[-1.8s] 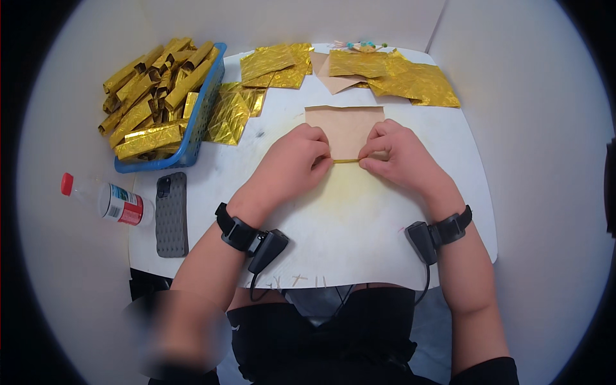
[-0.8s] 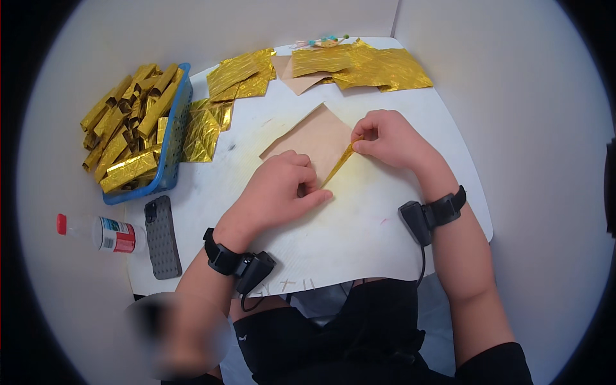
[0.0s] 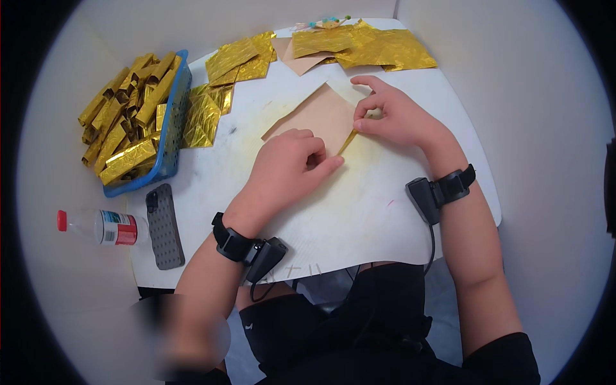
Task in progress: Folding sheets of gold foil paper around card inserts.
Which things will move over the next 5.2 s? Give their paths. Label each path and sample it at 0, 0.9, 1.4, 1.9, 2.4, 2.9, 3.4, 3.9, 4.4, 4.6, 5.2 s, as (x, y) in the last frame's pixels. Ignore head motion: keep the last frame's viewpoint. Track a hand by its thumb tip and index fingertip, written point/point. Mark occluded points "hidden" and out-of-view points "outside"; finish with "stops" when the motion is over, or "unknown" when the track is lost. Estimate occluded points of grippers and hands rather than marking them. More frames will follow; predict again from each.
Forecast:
left hand: (327, 160)/(313, 163) (325, 164)/(314, 161) (321, 164)/(325, 152) (318, 168)/(337, 145) (334, 164)/(333, 131) (336, 159)/(335, 129) (336, 155)/(336, 128) (338, 156)/(337, 128) (336, 157)/(335, 125) (336, 161)/(335, 122) (331, 160)/(332, 121)
right hand: (358, 126)/(362, 124) (361, 132)/(366, 127) (356, 127)/(366, 119) (362, 116)/(370, 81) (341, 138)/(356, 81) (346, 120)/(353, 78) (353, 110)/(356, 78) (352, 107)/(359, 76) (349, 91)/(359, 67) (346, 113)/(350, 80) (343, 140)/(347, 101)

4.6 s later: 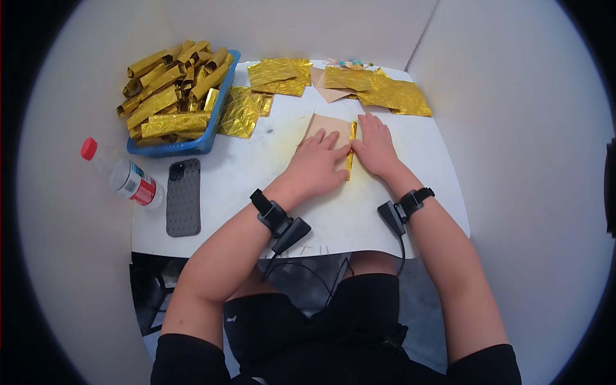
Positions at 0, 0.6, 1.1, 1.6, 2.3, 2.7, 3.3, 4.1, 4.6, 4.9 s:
right hand: (353, 140)/(361, 114) (349, 159)/(357, 130) (348, 159)/(356, 130) (345, 157)/(356, 129) (346, 160)/(356, 129) (347, 157)/(356, 127) (348, 169)/(348, 165) (345, 168)/(346, 164) (345, 165)/(344, 146) (344, 159)/(347, 131)

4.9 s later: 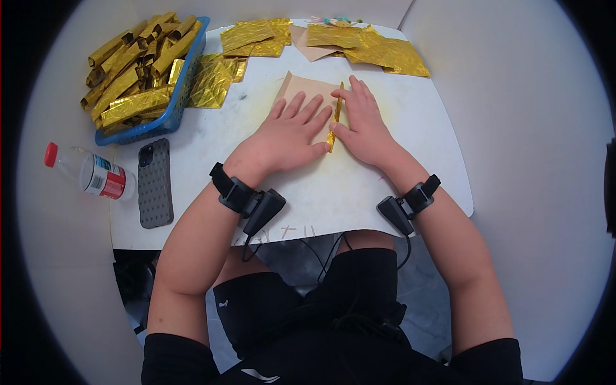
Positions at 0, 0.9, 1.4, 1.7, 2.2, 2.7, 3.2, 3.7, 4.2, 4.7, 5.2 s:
gold foil sheet with tan backing: (307, 111) (302, 111) (301, 110) (299, 109) (298, 109) stops
right hand: (333, 125)/(335, 94) (329, 117)/(337, 91) (327, 118)/(337, 90) (329, 119)/(336, 91) (329, 110)/(343, 83) (332, 83)/(349, 70) (326, 128)/(332, 103) (322, 123)/(333, 101) (322, 119)/(334, 103) (321, 120)/(334, 104) (317, 134)/(332, 103)

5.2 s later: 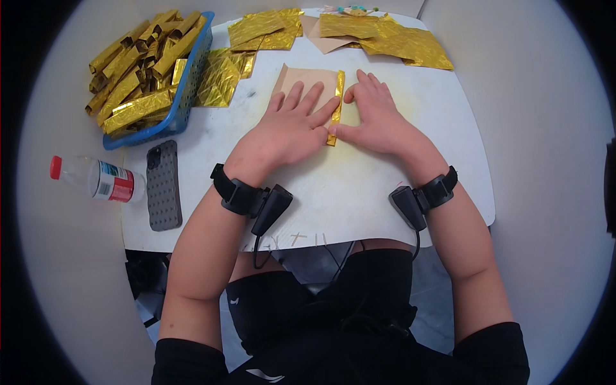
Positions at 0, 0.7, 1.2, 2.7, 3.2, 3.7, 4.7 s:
gold foil sheet with tan backing: (307, 104) (320, 118) (341, 153) (338, 143) (346, 128) (335, 121) (347, 127)
left hand: (325, 126)/(332, 97) (329, 142)/(341, 112) (296, 95)/(307, 77) (309, 108)/(308, 100) (309, 86)/(308, 81) (305, 81)/(307, 75) (299, 75)/(310, 74)
right hand: (334, 131)/(349, 97) (352, 98)/(371, 69) (372, 103)/(370, 91) (366, 110)/(371, 107) (367, 83)/(371, 83) (367, 83)/(362, 76) (378, 83)/(370, 78)

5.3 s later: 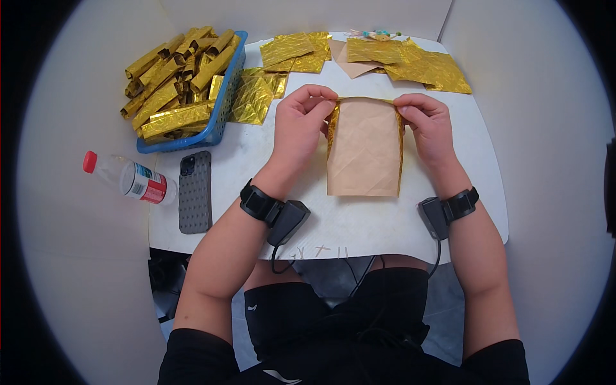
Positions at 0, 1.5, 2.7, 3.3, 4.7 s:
gold foil sheet with tan backing: (366, 147) (370, 149) (370, 150) (372, 150) (369, 130)
left hand: (332, 102)/(336, 97) (337, 131)/(342, 122) (336, 177)/(331, 146) (339, 180)/(330, 167) (336, 151)/(331, 150)
right hand: (401, 107)/(392, 102) (393, 133)/(388, 119) (403, 177)/(405, 151) (407, 189)/(410, 168) (396, 168)/(400, 146)

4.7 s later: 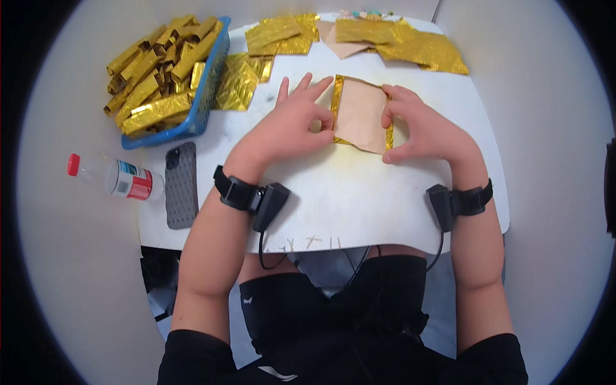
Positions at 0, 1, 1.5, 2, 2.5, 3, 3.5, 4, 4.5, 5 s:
gold foil sheet with tan backing: (362, 115) (351, 88) (359, 93) (359, 97) (361, 98) (359, 97) (358, 89) (359, 84) (356, 90) (360, 92)
left hand: (327, 137)/(322, 137) (329, 112)/(328, 110) (332, 125)/(329, 117) (330, 132)/(333, 124) (330, 130)/(333, 120) (330, 130)/(331, 120) (328, 122)/(331, 105) (326, 107)/(334, 100) (326, 116)/(332, 106) (330, 126)/(330, 111)
right hand: (391, 154)/(395, 131) (389, 129)/(389, 108) (393, 119)/(393, 111) (394, 129)/(391, 119) (392, 137)/(389, 125) (392, 135)/(391, 127) (393, 111)/(394, 111) (395, 112)/(395, 102) (395, 119)/(392, 113) (393, 124)/(391, 120)

